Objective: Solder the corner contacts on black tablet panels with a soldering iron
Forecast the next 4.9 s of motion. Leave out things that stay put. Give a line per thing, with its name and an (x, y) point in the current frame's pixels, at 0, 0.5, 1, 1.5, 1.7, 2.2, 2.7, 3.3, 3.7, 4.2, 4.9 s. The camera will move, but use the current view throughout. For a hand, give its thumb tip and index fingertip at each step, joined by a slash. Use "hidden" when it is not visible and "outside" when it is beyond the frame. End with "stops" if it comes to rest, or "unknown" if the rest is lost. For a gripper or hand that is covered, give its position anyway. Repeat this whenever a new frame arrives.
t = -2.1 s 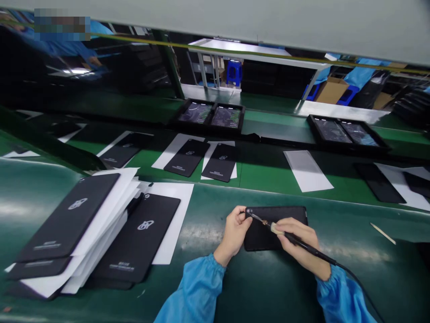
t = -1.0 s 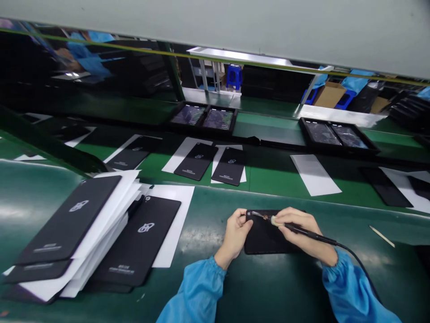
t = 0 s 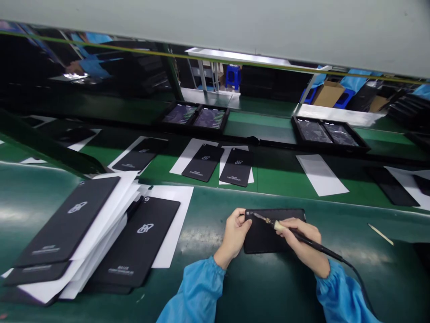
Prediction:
corded soldering iron: (294, 233) (290, 236) (285, 245) (293, 213) (321, 190) (271, 174) (265, 176) (299, 173) (324, 206) (320, 215) (288, 235)
black tablet panel: (274, 231) (274, 231) (277, 231) (284, 230) (314, 203) (354, 182) stops
black tablet panel: (237, 167) (237, 167) (237, 167) (237, 167) (237, 167) (237, 167) (258, 166) (293, 167) (285, 236) (285, 235) (272, 228)
left hand: (255, 221)/(249, 217) (256, 221)/(249, 217) (256, 220)/(249, 216) (257, 220)/(251, 216) (254, 216)/(249, 210) (255, 220)/(250, 214) (256, 222)/(251, 216) (255, 220)/(250, 214) (242, 211)/(241, 204) (254, 219)/(249, 210) (254, 219)/(248, 213)
right hand: (282, 230)/(277, 228) (280, 231)/(275, 228) (279, 241)/(274, 236) (289, 213)/(282, 212) (318, 189)/(311, 191) (266, 179)/(262, 174) (251, 183)/(258, 176) (296, 174)/(296, 166) (316, 198)/(313, 201) (309, 211)/(303, 201) (279, 235)/(274, 232)

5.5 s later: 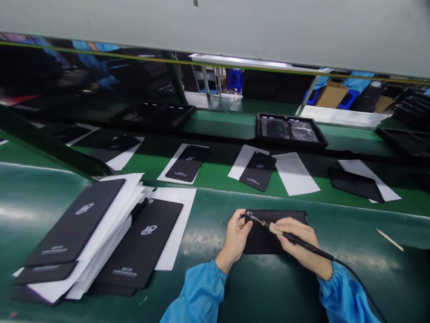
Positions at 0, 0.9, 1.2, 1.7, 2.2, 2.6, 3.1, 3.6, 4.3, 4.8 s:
corded soldering iron: (289, 236) (291, 229) (293, 232) (289, 232) (290, 240) (286, 243) (276, 253) (313, 235) (358, 173) (292, 177)
black tablet panel: (275, 231) (275, 232) (275, 233) (276, 232) (275, 231) (276, 230) (278, 230) (278, 230) (340, 178) (350, 180)
black tablet panel: (258, 170) (258, 170) (258, 170) (258, 170) (258, 170) (258, 170) (258, 170) (258, 170) (258, 170) (297, 169)
right hand: (279, 235)/(272, 231) (281, 228)/(274, 224) (282, 230)/(275, 226) (277, 230)/(270, 227) (282, 234)/(276, 233) (279, 237)/(273, 235) (273, 246)/(265, 240) (301, 231)/(296, 219) (343, 171)/(340, 171) (278, 182)/(286, 178)

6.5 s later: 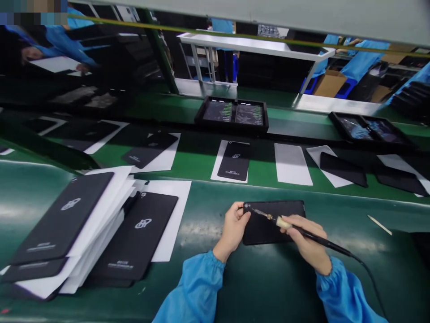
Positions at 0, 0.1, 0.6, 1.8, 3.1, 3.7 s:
corded soldering iron: (298, 230) (294, 231) (289, 229) (289, 220) (288, 229) (304, 229)
right hand: (287, 228)/(283, 222) (283, 229)/(279, 225) (278, 227)/(272, 224) (278, 221)/(272, 217) (279, 224)/(275, 222) (293, 226)/(289, 216)

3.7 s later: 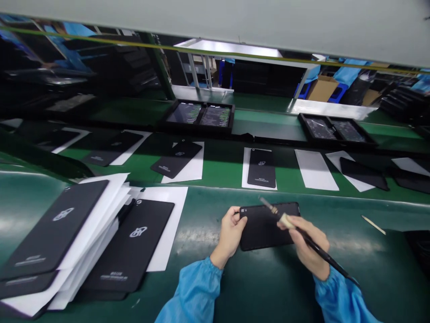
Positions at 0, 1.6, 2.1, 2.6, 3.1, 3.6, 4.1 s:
corded soldering iron: (299, 231) (294, 167) (317, 196) (315, 215) (285, 232) (284, 230) (285, 224)
black tablet panel: (269, 226) (340, 176) stops
black tablet panel: (261, 168) (300, 153) (278, 211) (269, 223) stops
right hand: (289, 229)/(284, 219) (293, 171)/(289, 162) (309, 191)/(305, 194) (305, 213)/(304, 198) (276, 231)/(270, 228) (273, 229)/(267, 227) (275, 225)/(269, 222)

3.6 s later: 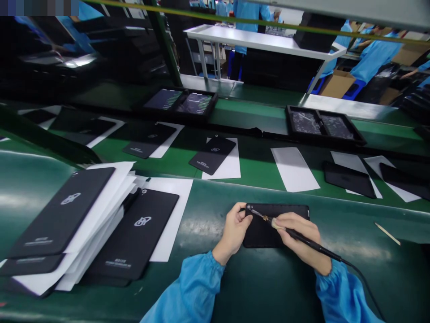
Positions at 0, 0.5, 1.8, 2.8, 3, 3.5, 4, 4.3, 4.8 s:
corded soldering iron: (292, 232) (295, 226) (291, 226) (291, 232) (286, 238) (284, 242) (280, 243) (310, 225) (338, 171)
black tablet panel: (275, 226) (276, 225) (277, 226) (276, 225) (277, 225) (279, 225) (279, 224) (284, 224) (331, 175)
right hand: (280, 230)/(274, 227) (283, 226)/(277, 222) (279, 224)/(273, 223) (281, 226)/(275, 224) (278, 232)/(273, 228) (276, 237)/(274, 232) (274, 238)/(270, 232) (293, 222)/(289, 212) (330, 165)/(324, 163)

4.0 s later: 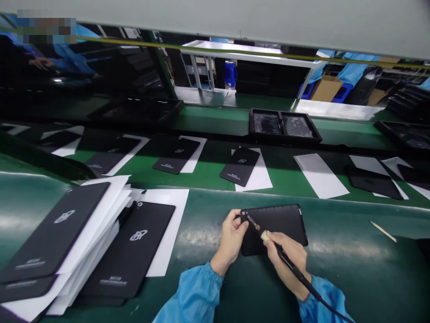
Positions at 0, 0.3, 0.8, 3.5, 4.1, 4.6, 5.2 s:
corded soldering iron: (277, 249) (305, 228) (329, 173) hidden (286, 239) (284, 237) (288, 230)
black tablet panel: (272, 230) (275, 229) (321, 178) (333, 173) stops
black tablet panel: (240, 166) (240, 166) (240, 166) (261, 243) (267, 232) stops
right hand: (271, 243)/(267, 238) (289, 226)/(283, 216) (321, 167)/(315, 165) unknown

